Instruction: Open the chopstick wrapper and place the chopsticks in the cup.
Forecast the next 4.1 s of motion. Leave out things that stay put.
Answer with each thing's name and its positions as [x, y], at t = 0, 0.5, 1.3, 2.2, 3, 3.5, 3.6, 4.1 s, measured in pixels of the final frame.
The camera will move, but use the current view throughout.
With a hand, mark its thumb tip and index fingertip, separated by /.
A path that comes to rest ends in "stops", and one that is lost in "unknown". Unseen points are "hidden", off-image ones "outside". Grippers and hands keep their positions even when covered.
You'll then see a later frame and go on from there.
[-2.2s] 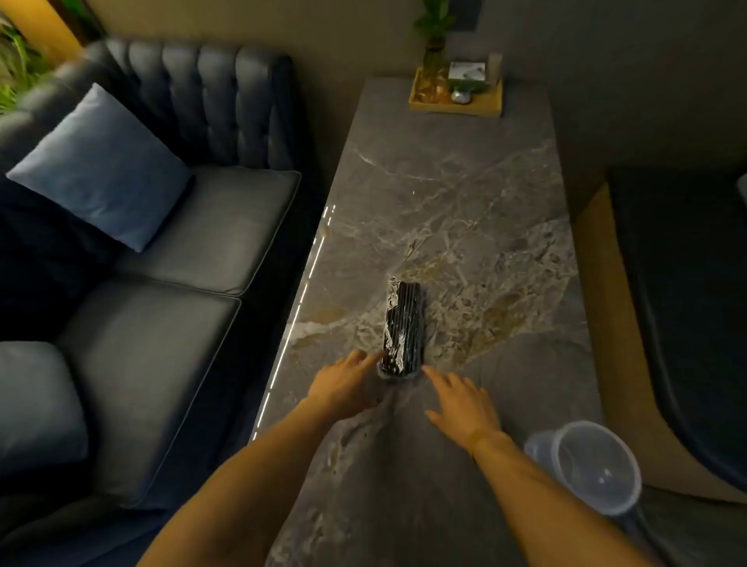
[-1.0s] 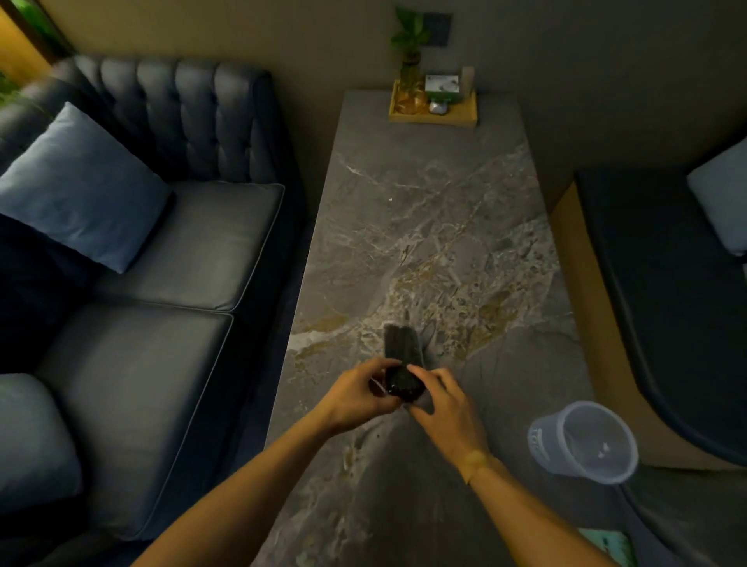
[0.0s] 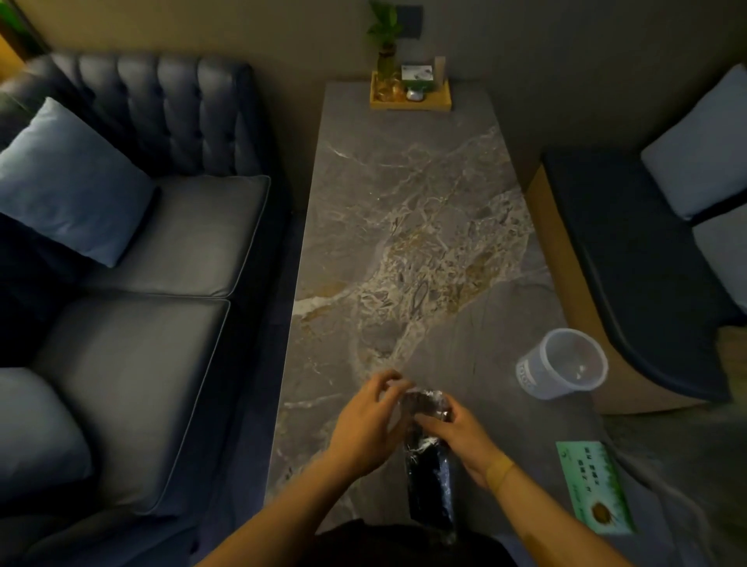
bundle of black chopsticks: [430, 465] [445, 470] [457, 459] [455, 455] [438, 433] [433, 390] [432, 366] [440, 333]
clear plastic wrapper: [430, 461] [444, 462] [456, 454] [454, 446] [443, 427] [442, 385] [445, 361] [454, 350]
left hand: [416, 416]/[413, 381] [422, 431]/[423, 403] [420, 371]/[422, 370] [428, 389]/[423, 384] [416, 375]/[418, 370] [405, 339]/[412, 339] [402, 327]/[413, 325] [421, 294]/[430, 292]
right hand: [416, 419]/[416, 397] [429, 453]/[421, 405] [432, 404]/[426, 404] [417, 412]/[440, 383] [464, 369]/[460, 371] [484, 357]/[482, 355] [484, 355]/[484, 349] [470, 319]/[471, 323]

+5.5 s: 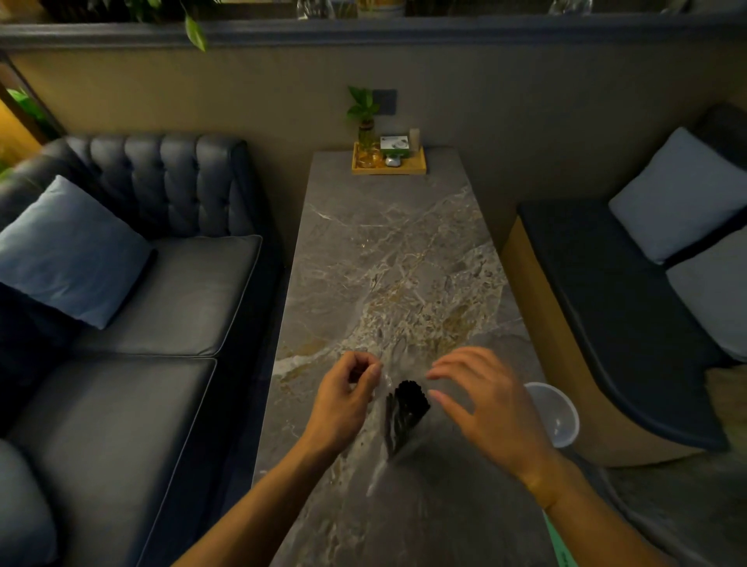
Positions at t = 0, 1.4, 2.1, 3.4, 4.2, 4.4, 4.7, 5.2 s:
bundle of black chopsticks: [405, 414] [416, 393] [436, 385] [492, 372] [549, 408] stops
clear plastic wrapper: [399, 412] [424, 392] [482, 394] [544, 374] [584, 340] [583, 330] [552, 320] [442, 363]
left hand: [375, 366]/[381, 368] [345, 401]/[347, 400] [398, 370]/[412, 368] [531, 314]/[545, 310] [601, 272]/[615, 264] [597, 255]/[618, 248] [535, 240]/[558, 231] [346, 316]/[348, 310]
right hand: [426, 393]/[429, 379] [511, 351]/[509, 355] [585, 383]/[576, 383] [597, 403]/[598, 406] [610, 402]/[607, 406] [612, 393]/[610, 398] [618, 373]/[622, 386] [561, 356]/[547, 362]

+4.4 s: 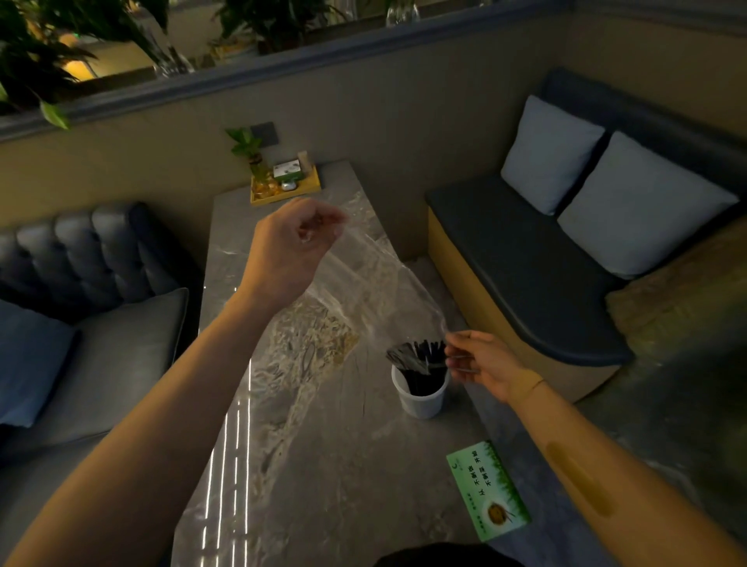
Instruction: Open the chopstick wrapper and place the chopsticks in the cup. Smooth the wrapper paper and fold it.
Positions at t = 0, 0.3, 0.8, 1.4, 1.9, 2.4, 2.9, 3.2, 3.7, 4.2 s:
clear plastic wrapper: [378, 290] [338, 288] [276, 352] [266, 490] [264, 525] [260, 518] stops
left hand: [338, 226]/[344, 216] [273, 227]/[273, 215] [175, 336]/[177, 330] [167, 474]/[172, 480] [178, 510]/[172, 500] [266, 548]/[263, 502] [224, 552]/[216, 506] [226, 545]/[219, 504] [269, 498]/[274, 484] [348, 459]/[345, 441]
right hand: [447, 336]/[446, 341] [437, 317]/[441, 328] [378, 317]/[373, 326] [333, 427]/[338, 421] [330, 465]/[337, 451] [269, 543]/[275, 485] [276, 549]/[288, 482] [288, 532]/[282, 472] [352, 482]/[353, 466] [454, 444]/[452, 425]

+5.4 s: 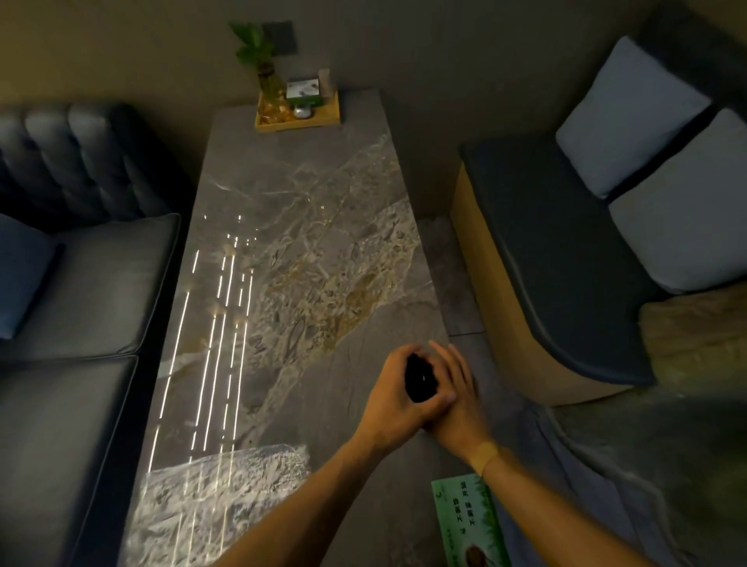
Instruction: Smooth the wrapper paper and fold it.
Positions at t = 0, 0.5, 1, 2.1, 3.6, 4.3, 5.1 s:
bundle of black chopsticks: [420, 379] [428, 393] [432, 405] [427, 402] [402, 397] [396, 392] [406, 398]
left hand: [455, 396]/[434, 347] [442, 381]/[438, 374] [451, 399]/[446, 375] [441, 386]/[435, 383] [419, 393]/[408, 357] [416, 403]/[394, 350] [334, 491]/[323, 466]

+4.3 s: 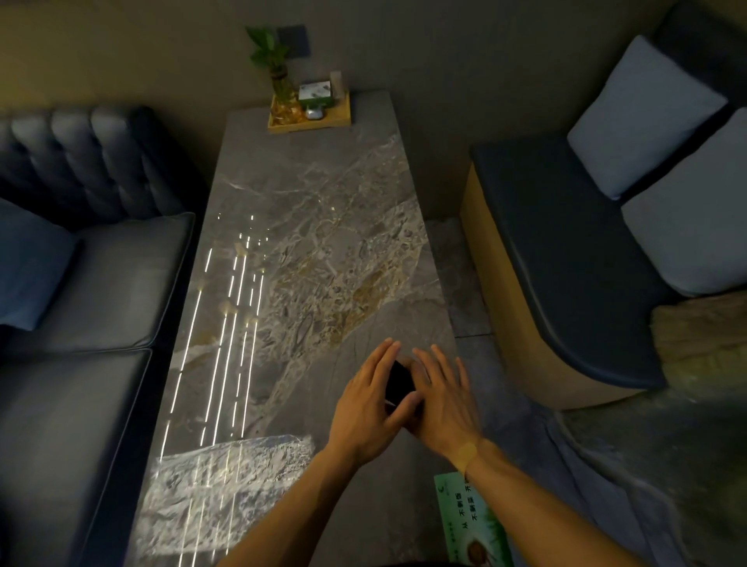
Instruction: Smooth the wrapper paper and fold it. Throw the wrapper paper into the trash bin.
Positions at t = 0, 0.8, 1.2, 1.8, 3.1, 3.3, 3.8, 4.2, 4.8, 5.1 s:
clear plastic wrapper: [224, 493] [224, 493] [224, 493] [224, 493] [215, 497] [209, 499] [263, 520] outside outside outside
left hand: [418, 393]/[398, 342] [337, 478]/[327, 456] [264, 528]/[256, 500] [159, 522]/[160, 479] [146, 468]/[138, 470] [143, 474]/[144, 466] [240, 475]/[237, 475] [357, 549]/[352, 557] outside outside
right hand: [393, 404]/[407, 359] [476, 467]/[477, 444] [402, 484]/[402, 458] [287, 485]/[300, 439] [284, 462]/[283, 462] [269, 453]/[269, 454] [288, 486]/[298, 473] outside outside outside

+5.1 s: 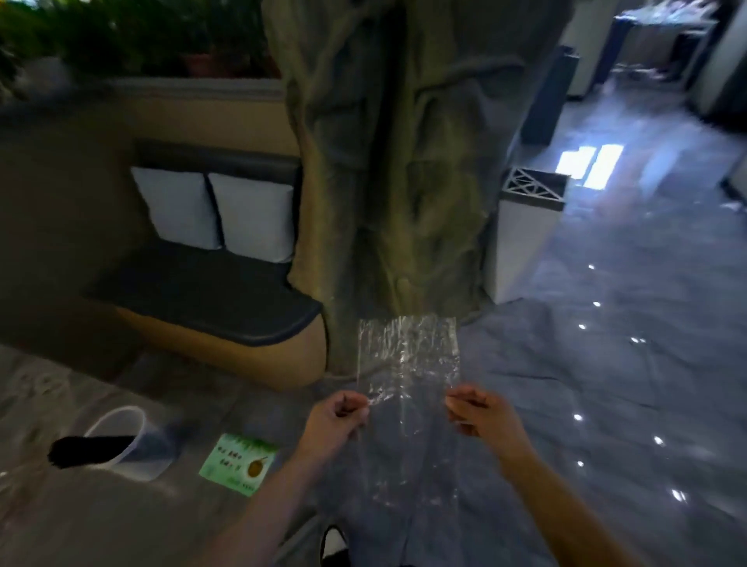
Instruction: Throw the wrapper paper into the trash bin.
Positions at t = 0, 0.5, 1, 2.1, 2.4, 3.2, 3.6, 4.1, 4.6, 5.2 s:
clear plastic wrapper: [407, 409] [474, 356] [480, 298] [608, 260] [622, 253] [626, 204] [638, 191] [668, 167] [636, 152] [577, 148]
left hand: [368, 411]/[369, 404] [433, 340]/[436, 335] [445, 284]/[449, 279] [580, 235]/[585, 231] [595, 228]/[599, 224] [603, 184]/[605, 182] [617, 172]/[619, 170] [647, 153]/[649, 152] [616, 145]/[617, 144] [565, 147]/[567, 146]
right hand: [449, 404]/[447, 399] [510, 360]/[510, 357] [510, 299]/[511, 297] [663, 248]/[665, 248] [676, 238]/[675, 237] [669, 183]/[667, 183] [677, 171]/[676, 172] [707, 148]/[704, 151] [665, 130]/[663, 133] [593, 125]/[591, 126]

